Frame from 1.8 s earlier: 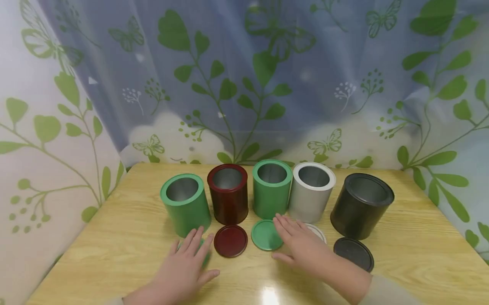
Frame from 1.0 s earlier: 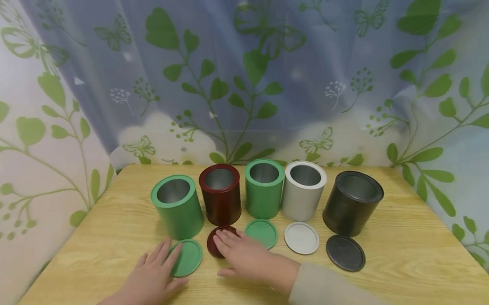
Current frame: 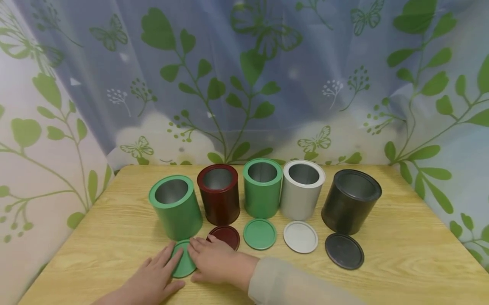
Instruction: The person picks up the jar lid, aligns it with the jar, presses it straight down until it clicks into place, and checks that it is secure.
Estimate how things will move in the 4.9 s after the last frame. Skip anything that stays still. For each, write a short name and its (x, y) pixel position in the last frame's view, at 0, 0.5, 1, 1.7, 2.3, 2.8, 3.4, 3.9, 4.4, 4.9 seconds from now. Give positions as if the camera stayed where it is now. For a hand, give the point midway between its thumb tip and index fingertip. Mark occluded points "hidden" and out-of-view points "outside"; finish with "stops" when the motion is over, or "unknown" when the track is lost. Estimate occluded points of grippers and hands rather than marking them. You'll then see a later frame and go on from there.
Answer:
green jar lid: (182, 258) (182, 258) (181, 252) (177, 240) (175, 218) (174, 208) (171, 199) (173, 194) stops
left hand: (188, 260) (190, 259) (186, 255) (184, 244) (182, 221) (178, 212) (176, 205) (176, 200) (175, 196) (176, 194)
right hand: (192, 257) (191, 257) (188, 254) (187, 241) (187, 219) (184, 210) (182, 202) (180, 197) unknown

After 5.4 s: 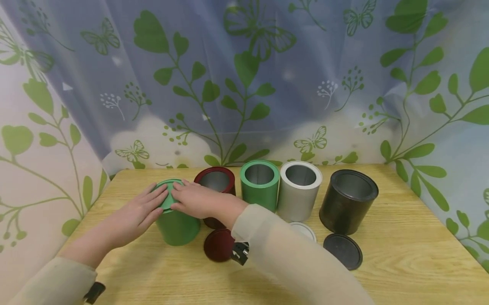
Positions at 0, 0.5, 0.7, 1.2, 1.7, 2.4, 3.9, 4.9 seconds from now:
left hand: (172, 198) (172, 198) (172, 197) (174, 195) (176, 194) (176, 191) (179, 204) (179, 207)

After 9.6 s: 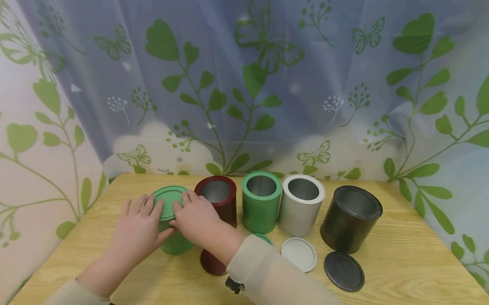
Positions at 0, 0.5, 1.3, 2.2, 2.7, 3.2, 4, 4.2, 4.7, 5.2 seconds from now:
left hand: (175, 212) (176, 215) (176, 228) (185, 205) (191, 212) (201, 228) (216, 255) (219, 257) stops
right hand: (177, 210) (175, 211) (178, 212) (180, 209) (195, 214) (212, 224) (229, 245) (228, 251) (226, 255) (224, 255)

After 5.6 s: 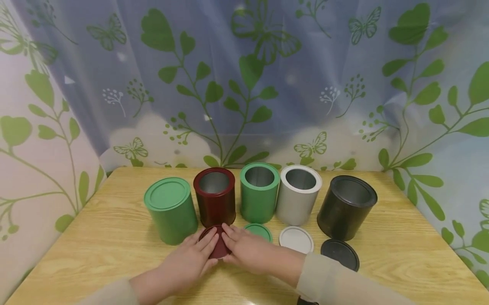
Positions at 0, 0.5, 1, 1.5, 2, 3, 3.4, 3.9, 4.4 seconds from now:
dark red jar lid: (217, 241) (216, 234) (216, 221) (215, 204) (216, 191) (216, 181) stops
left hand: (220, 243) (220, 237) (221, 224) (219, 208) (216, 196) (216, 183) stops

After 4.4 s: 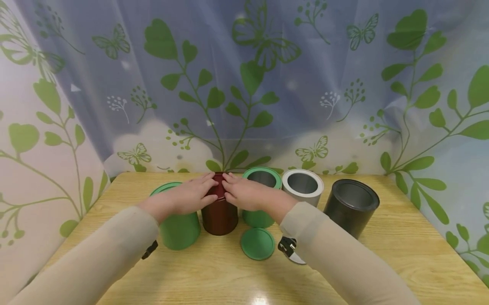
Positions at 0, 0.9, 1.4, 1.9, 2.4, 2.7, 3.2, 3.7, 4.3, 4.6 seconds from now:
left hand: (220, 187) (219, 191) (224, 200) stops
right hand: (224, 186) (224, 186) (221, 195) unknown

